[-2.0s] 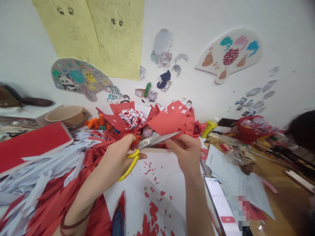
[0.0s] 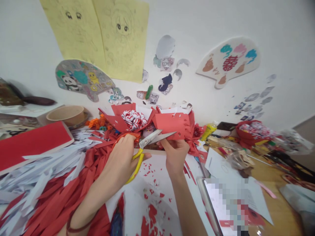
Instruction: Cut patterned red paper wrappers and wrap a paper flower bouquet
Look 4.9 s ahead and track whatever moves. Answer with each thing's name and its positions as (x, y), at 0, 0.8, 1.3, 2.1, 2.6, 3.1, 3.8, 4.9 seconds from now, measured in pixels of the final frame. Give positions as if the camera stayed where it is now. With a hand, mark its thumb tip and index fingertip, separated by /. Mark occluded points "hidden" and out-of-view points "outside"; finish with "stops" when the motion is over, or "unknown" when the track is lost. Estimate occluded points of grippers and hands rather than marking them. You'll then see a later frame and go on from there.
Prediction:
red paper with cut-out pattern: (174, 127) (180, 124) (186, 124) (180, 125) (185, 125) (178, 124) (167, 126) (167, 127)
left hand: (145, 151)/(138, 147) (146, 153)/(137, 151) (143, 152)/(134, 152) (143, 155)/(134, 152) (142, 157)/(132, 155) (146, 155)/(135, 153) (147, 151)/(137, 151) (146, 152)/(137, 150)
right hand: (161, 136)/(163, 138) (168, 134)/(168, 138) (172, 132)/(171, 139) (168, 134)/(167, 140) (170, 134)/(169, 135) (167, 135)/(166, 136) (156, 138)/(155, 145) (156, 138)/(156, 145)

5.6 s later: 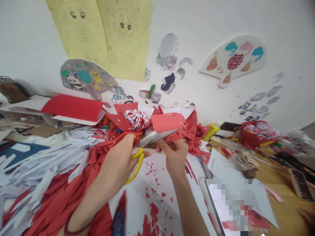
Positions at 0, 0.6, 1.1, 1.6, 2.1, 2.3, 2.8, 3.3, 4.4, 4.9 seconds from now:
yellow and red handled scissors: (144, 142) (143, 142) (136, 143) (125, 128) (127, 128) (126, 128) (125, 128) (134, 132) (142, 138) (126, 132)
red paper with cut-out pattern: (169, 126) (167, 124) (176, 123) (159, 128) (157, 131) (154, 132) (150, 129) (186, 122) (178, 125) (152, 135)
left hand: (141, 151)/(135, 150) (139, 151)/(133, 150) (136, 149)/(128, 148) (146, 138)/(137, 139) (145, 138)/(136, 137) (145, 137)/(136, 137) (143, 137)/(137, 137) (145, 144)/(139, 143) (147, 144)/(141, 146) (142, 135)/(137, 142)
right hand: (159, 138)/(160, 144) (160, 138)/(161, 143) (169, 134)/(169, 136) (151, 139)/(153, 142) (148, 141)/(149, 146) (146, 142)/(147, 146) (145, 142)/(146, 143) (177, 131)/(177, 134) (170, 138)/(171, 139) (152, 149)/(156, 155)

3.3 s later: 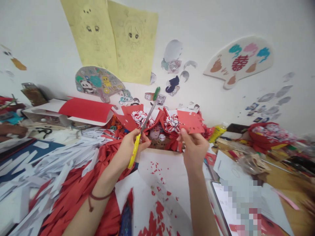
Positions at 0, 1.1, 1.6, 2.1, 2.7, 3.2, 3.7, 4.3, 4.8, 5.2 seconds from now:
yellow and red handled scissors: (141, 131) (149, 137) (135, 130) (137, 131) (139, 132) (141, 133) (142, 134) stops
red paper with cut-out pattern: (190, 122) (183, 124) (158, 134) (153, 136) (157, 135) (154, 138) (156, 138) (153, 142) (152, 146) (153, 145)
left hand: (151, 142)/(146, 141) (153, 142)/(147, 144) (149, 133)/(144, 139) unknown
right hand: (182, 131)/(182, 133) (175, 136)/(176, 138) (158, 146)/(162, 152) (153, 152)/(155, 151) (159, 145)/(160, 152) (159, 145)/(161, 150) (162, 141)/(160, 140) (156, 149)/(156, 149) (158, 148)/(158, 149) (161, 143)/(161, 140)

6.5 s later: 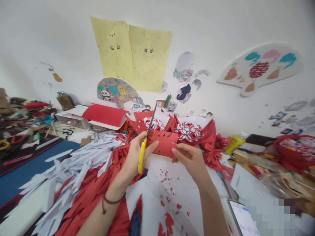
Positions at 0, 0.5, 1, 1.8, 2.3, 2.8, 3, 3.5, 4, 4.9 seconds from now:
yellow and red handled scissors: (148, 134) (147, 134) (151, 146) (156, 148) (157, 148) (157, 147) (156, 147) (156, 148) (157, 149) (166, 150)
red paper with cut-out pattern: (163, 143) (172, 137) (186, 128) (177, 133) (178, 133) (178, 132) (178, 132) (179, 134) (180, 133) (189, 130)
left hand: (160, 143)/(157, 138) (157, 140)/(153, 138) (154, 156)/(152, 146) (158, 156)/(154, 149) (159, 156)/(156, 149) (159, 155)/(154, 148) (160, 156)/(154, 147) (160, 158)/(155, 147) (161, 161)/(154, 151) (169, 158)/(161, 155)
right hand: (172, 149)/(172, 150) (175, 147)/(173, 147) (185, 140)/(183, 137) (178, 143)/(176, 139) (179, 145)/(177, 140) (179, 145)/(178, 138) (180, 146)/(178, 139) (182, 149)/(180, 142) (182, 149)/(180, 142) (189, 145)/(188, 141)

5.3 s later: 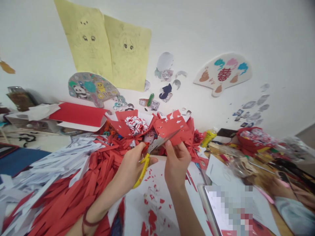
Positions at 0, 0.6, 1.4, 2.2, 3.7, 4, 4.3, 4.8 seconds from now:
red paper with cut-out pattern: (172, 128) (168, 124) (165, 126) (161, 127) (163, 126) (162, 126) (163, 127) (164, 128)
left hand: (154, 157)/(146, 158) (154, 155)/(145, 156) (155, 157)/(152, 150) (155, 155)/(153, 147) (155, 157)/(148, 155) stops
right hand: (168, 140)/(168, 136) (165, 139)/(165, 140) (172, 139)/(173, 139) (169, 140)/(170, 140) (172, 141)/(172, 140) (172, 141)/(173, 140) (172, 141)/(173, 141) (175, 143)/(176, 141)

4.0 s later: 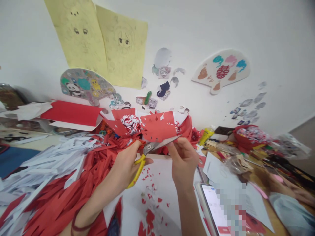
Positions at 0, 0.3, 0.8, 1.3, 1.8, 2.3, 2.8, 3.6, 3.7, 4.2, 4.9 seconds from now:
red paper with cut-out pattern: (158, 127) (160, 127) (161, 129) (160, 128) (160, 129) (160, 131) (162, 133) (163, 127) (169, 125) (176, 133) (172, 132)
right hand: (169, 142)/(170, 141) (169, 142)/(171, 142) (172, 143)/(173, 142) (171, 143)/(172, 141) (171, 144)/(172, 144) (173, 146)/(174, 143) (174, 148)/(174, 143) (171, 145)/(170, 146) (170, 145)/(169, 145) (159, 145)/(160, 146) (157, 144)/(152, 154)

